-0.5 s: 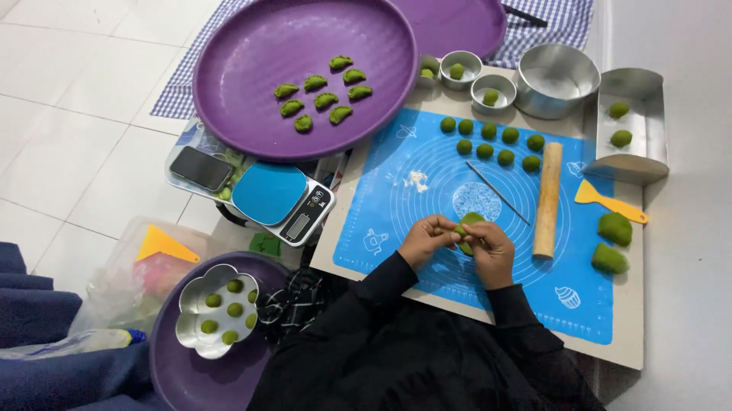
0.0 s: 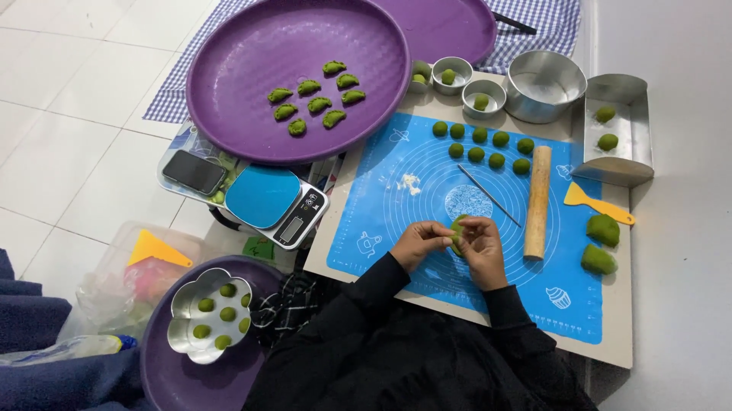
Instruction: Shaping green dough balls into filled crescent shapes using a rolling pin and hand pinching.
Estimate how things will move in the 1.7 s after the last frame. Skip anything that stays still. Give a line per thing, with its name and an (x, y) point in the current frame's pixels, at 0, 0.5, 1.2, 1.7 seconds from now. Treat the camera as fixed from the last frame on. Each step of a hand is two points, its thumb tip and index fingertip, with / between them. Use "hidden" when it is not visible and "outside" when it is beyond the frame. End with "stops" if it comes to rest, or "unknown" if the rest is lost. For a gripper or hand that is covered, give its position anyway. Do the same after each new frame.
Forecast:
left hand: (451, 241)/(450, 234) (451, 237)/(447, 219) (452, 236)/(464, 232) (448, 232)/(459, 230)
right hand: (454, 235)/(463, 223) (440, 247)/(462, 225) (446, 240)/(446, 230) (445, 236)/(448, 228)

